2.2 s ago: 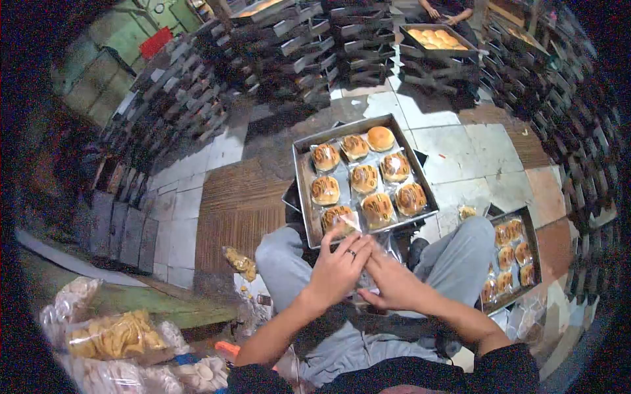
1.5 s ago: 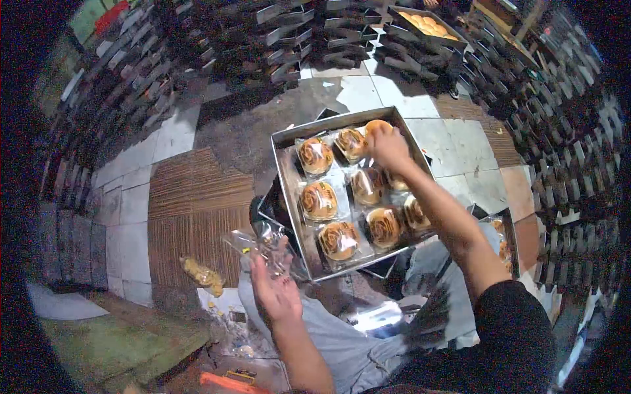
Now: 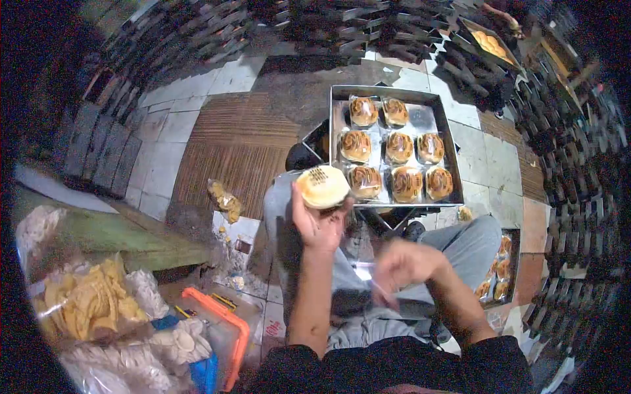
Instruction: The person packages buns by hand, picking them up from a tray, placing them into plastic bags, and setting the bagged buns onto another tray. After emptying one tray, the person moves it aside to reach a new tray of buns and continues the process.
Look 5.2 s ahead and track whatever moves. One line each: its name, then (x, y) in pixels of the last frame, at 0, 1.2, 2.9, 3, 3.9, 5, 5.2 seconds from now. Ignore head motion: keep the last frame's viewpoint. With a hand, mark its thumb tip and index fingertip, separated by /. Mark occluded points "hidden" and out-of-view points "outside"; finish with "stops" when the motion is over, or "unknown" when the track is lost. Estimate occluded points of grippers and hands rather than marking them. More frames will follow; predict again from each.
square metal baking tray: (394, 148) (394, 148) (466, 184) (498, 202) (491, 271) (499, 267) (499, 267)
round golden bun: (323, 186) (333, 236) (530, 183) (551, 221) (499, 308) (492, 307) (492, 307)
clear printed plastic bag: (323, 184) (332, 233) (529, 182) (550, 220) (499, 308) (492, 307) (492, 307)
left hand: (291, 186)/(320, 173) (299, 220)/(288, 223) (242, 214)/(219, 194) (323, 312)/(329, 271) (477, 275)/(475, 232) (329, 228)/(330, 230) (361, 261)/(357, 265)
right hand: (377, 291)/(370, 291) (352, 199)/(354, 197) (495, 269)/(492, 271) (502, 290)/(501, 292) (461, 283)/(457, 281) (367, 278)/(369, 268) (372, 284)/(373, 273)

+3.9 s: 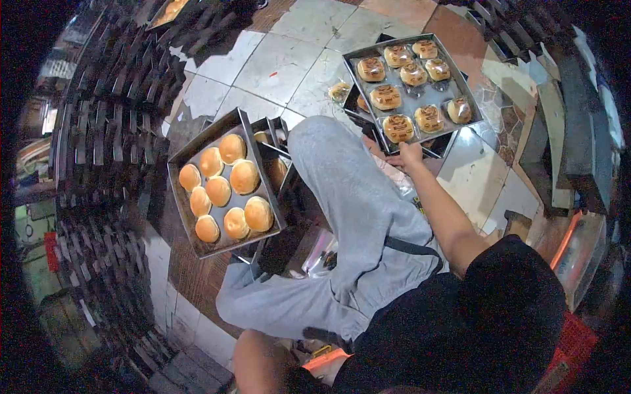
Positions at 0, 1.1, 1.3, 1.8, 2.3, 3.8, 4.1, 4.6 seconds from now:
round golden bun: (245, 176) (245, 176) (245, 176) (245, 176) (245, 176) (238, 301) (236, 281) (231, 264)
clear printed plastic bag: hidden hidden (313, 262) (273, 244) (252, 246) (238, 275) (245, 267) (243, 252)
left hand: (226, 331)/(205, 290) (253, 290)/(258, 286) (290, 278)/(298, 276) (255, 263)/(249, 255) (259, 286)/(244, 270) (209, 306)/(211, 288) (219, 301)/(219, 279) (212, 290)/(209, 268)
right hand: (401, 143)/(398, 144) (319, 268)/(311, 262) (322, 272)/(310, 268) (275, 267)/(264, 259) (274, 293)/(239, 276) (247, 304)/(227, 293) (254, 294)/(229, 299) (272, 318)/(271, 311)

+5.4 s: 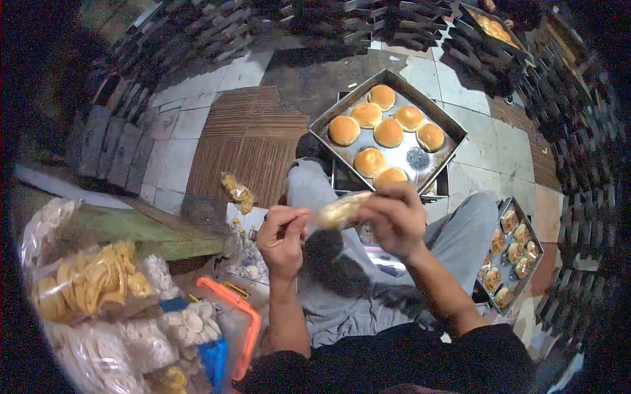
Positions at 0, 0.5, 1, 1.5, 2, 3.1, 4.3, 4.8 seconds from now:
round golden bun: (344, 210) (317, 198) (362, 205) (417, 157) stops
round golden bun: (370, 163) (370, 163) (370, 163) (370, 163) (370, 163) (370, 163) (367, 201) (368, 168)
clear printed plastic bag: (344, 210) (319, 199) (361, 205) (417, 157) stops
clear printed plastic bag: hidden hidden hidden (381, 247) (402, 199) (321, 173) (359, 167) (367, 162)
left hand: (304, 217)/(302, 216) (291, 197)/(285, 205) (366, 234)/(361, 215) (377, 260)/(377, 255) (393, 223)/(407, 206) (305, 167)/(319, 160) (329, 161)/(351, 153) (352, 173)/(363, 164)
right hand: (362, 206)/(362, 201) (345, 175)/(349, 180) (377, 194)/(374, 197) (389, 269)/(387, 261) (396, 252)/(395, 220) (394, 176)/(397, 178) (376, 226)/(376, 191) (370, 203)/(368, 179)

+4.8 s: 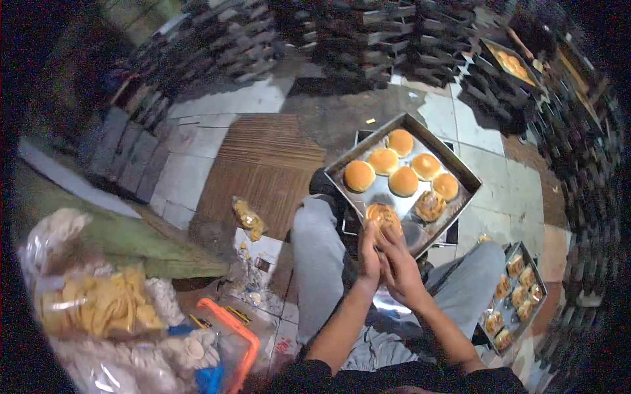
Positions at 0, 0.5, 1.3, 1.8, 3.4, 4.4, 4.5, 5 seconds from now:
round golden bun: (382, 221) (372, 233) (340, 258) (327, 251) (410, 228) stops
clear printed plastic bag: (382, 219) (372, 231) (342, 257) (329, 251) (410, 228) stops
clear printed plastic bag: hidden hidden hidden hidden (411, 288) (334, 176) (331, 176) (345, 187)
left hand: (365, 224)/(376, 214) (351, 239)/(368, 223) (305, 259)/(304, 254) (299, 256)/(293, 263) (405, 286)/(405, 278) (328, 174)/(333, 172) (323, 175)/(327, 173) (335, 178)/(347, 175)
right hand: (380, 257)/(381, 234) (365, 303)/(367, 291) (363, 255)/(364, 250) (358, 238)/(360, 244) (420, 300)/(420, 283) (400, 275)/(401, 272) (401, 281)/(403, 278) (434, 283)/(437, 279)

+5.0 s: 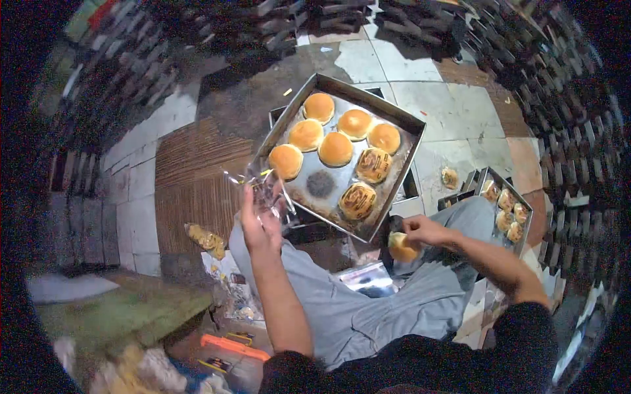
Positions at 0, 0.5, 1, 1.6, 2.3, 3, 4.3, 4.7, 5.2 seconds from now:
round golden bun: (402, 246) (326, 277) (316, 220) (301, 280) (292, 286) (285, 286) (312, 173) stops
clear printed plastic bag: (262, 192) (279, 223) (313, 217) (301, 280) (292, 286) (285, 281) (312, 173) stops
clear printed plastic bag: hidden hidden hidden hidden hidden hidden hidden (373, 278) (337, 255)
left hand: (247, 188)/(261, 177) (252, 237)/(271, 221) (283, 236)/(297, 216) (254, 305)/(285, 278) (255, 306)/(253, 307) (237, 297)/(235, 300) (352, 289)/(352, 281) (360, 280)/(357, 272) (341, 252)/(307, 227)
right hand: (407, 247)/(409, 240) (344, 309)/(331, 278) (327, 266)/(308, 247) (332, 294)/(322, 287) (316, 287)/(312, 280) (294, 259)/(300, 257) (370, 224)/(366, 213) (386, 277)/(380, 267) (347, 286)/(341, 238)

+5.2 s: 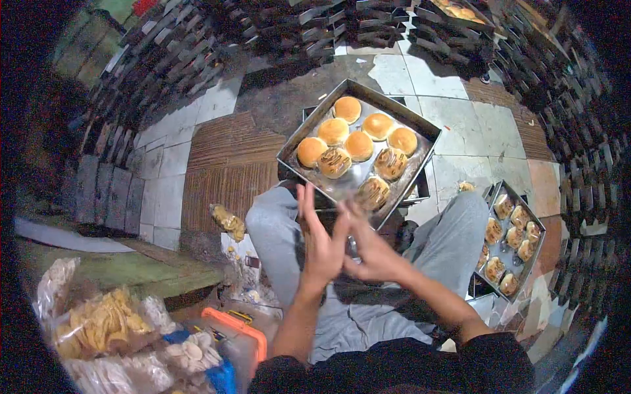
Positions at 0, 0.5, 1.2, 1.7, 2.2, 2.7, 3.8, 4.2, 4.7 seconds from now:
round golden bun: (346, 109) (346, 109) (396, 110) (318, 208) (324, 186) (270, 199) (306, 247) (302, 252) (298, 255)
clear printed plastic bag: (340, 219) (268, 181) (279, 173) (302, 182) (321, 186) (269, 199) (305, 246) (299, 249) (298, 255)
left hand: (343, 214)/(318, 189) (255, 178)/(263, 170) (269, 172)/(278, 163) (279, 181)/(306, 171) (299, 184)/(322, 170) (248, 205)/(265, 183) (273, 233)/(268, 239) (258, 243)/(251, 248) (295, 274)/(288, 265)
right hand: (347, 255)/(345, 204) (321, 152)/(328, 145) (409, 106)/(401, 99) (336, 234)/(332, 205) (323, 250)/(326, 245) (337, 297)/(332, 289) (311, 215)/(313, 213) (308, 208)/(312, 211) (315, 240)/(316, 249)

